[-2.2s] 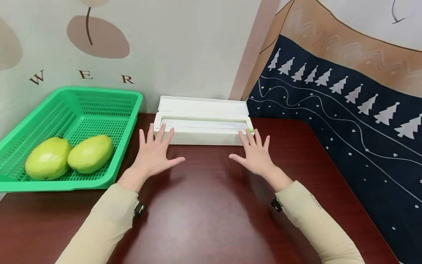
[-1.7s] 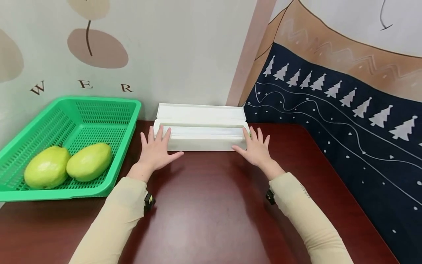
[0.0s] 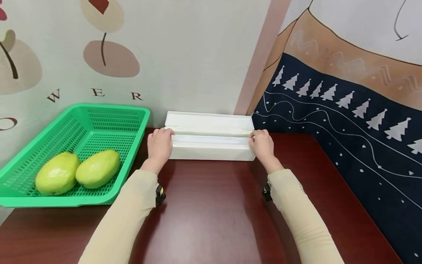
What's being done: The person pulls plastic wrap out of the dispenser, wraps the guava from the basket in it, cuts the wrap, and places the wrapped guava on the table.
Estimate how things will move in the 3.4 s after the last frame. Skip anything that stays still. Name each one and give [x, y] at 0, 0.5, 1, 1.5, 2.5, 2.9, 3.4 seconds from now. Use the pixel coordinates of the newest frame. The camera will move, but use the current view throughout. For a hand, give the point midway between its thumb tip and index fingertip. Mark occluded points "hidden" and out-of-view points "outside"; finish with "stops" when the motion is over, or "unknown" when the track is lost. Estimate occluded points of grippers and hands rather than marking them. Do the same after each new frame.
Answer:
clear plastic wrap: [212, 139] [211, 137] [210, 135] [210, 134] [210, 128] [210, 126] [210, 121]
left hand: [166, 135] [164, 132] [166, 130] [163, 124] [155, 110] [152, 104] [148, 93]
right hand: [246, 138] [248, 133] [244, 129] [246, 126] [255, 113] [260, 108] [266, 98]

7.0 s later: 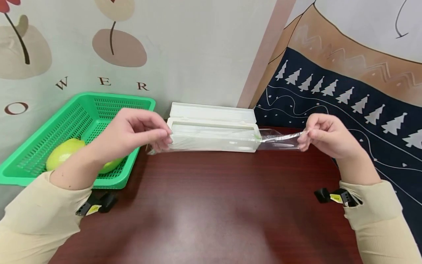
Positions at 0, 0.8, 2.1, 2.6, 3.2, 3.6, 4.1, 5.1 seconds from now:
clear plastic wrap: [224, 141] [221, 176] [215, 186] stops
left hand: [162, 138] [167, 196] [168, 223] [168, 222] [178, 178] [175, 182] [172, 181] [118, 133]
right hand: [302, 134] [276, 193] [262, 233] [257, 216] [245, 178] [240, 184] [237, 186] [236, 187]

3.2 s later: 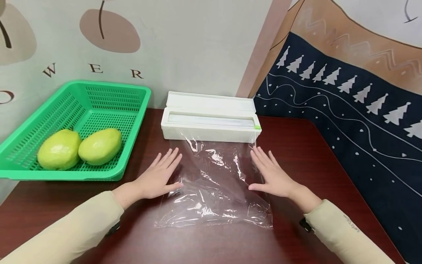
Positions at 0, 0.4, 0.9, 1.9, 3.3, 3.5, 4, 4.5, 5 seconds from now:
oval green guava: [100, 147] [100, 147] [100, 147] [100, 147] [100, 136] [98, 129] [117, 119] [151, 120] [183, 135]
left hand: [176, 171] [173, 175] [169, 174] [111, 125] [100, 130] [98, 123] [115, 112] [149, 114] [179, 131]
right hand: [244, 170] [239, 176] [236, 178] stops

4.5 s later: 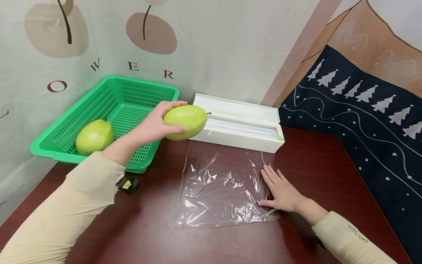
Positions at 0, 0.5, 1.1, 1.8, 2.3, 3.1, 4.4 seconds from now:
oval green guava: [185, 122] [211, 139] [226, 163] [228, 180] [229, 189] stops
left hand: [181, 116] [207, 134] [222, 159] [224, 175] [225, 186] [218, 181] [171, 219]

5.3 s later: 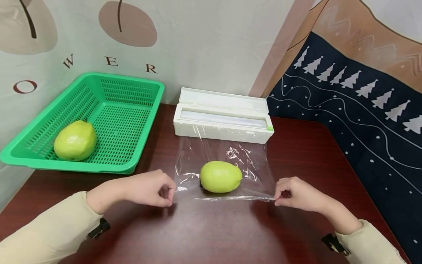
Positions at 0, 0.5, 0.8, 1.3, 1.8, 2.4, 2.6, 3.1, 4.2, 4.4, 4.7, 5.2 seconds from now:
clear plastic wrap: [223, 169] [223, 163] [223, 160] [224, 156] [225, 153] [224, 155] [223, 155] [222, 156] [222, 153] [222, 153] stops
oval green guava: [221, 177] [221, 165] [221, 165] [221, 160] [221, 156] [221, 160] [221, 160] [221, 160] [221, 160] [221, 159] [221, 157] [222, 154]
left hand: [162, 205] [172, 191] [173, 178] [173, 169] [176, 152] [180, 138] [180, 138] [180, 142] [212, 159] [212, 158] [212, 155] [209, 152]
right hand: [270, 205] [271, 191] [271, 182] [277, 173] [277, 162] [266, 150] [264, 150] [251, 148] [223, 165] [223, 162] [222, 159] [224, 156]

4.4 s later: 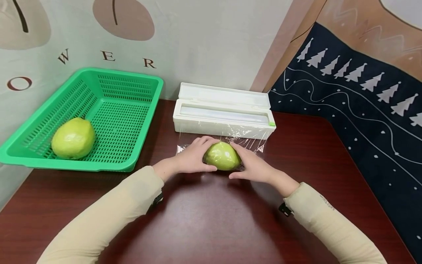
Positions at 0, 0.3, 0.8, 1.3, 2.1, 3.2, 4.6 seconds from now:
clear plastic wrap: [223, 150] [223, 149] [223, 147] [223, 146] [223, 143] stops
oval green guava: [222, 156] [222, 154] [223, 151] [222, 149] [222, 145] stops
left hand: [213, 155] [213, 153] [210, 149] [210, 147] [210, 141] [209, 139] [209, 137]
right hand: [224, 159] [224, 156] [225, 153] [225, 151] [226, 148] [229, 146] [230, 142]

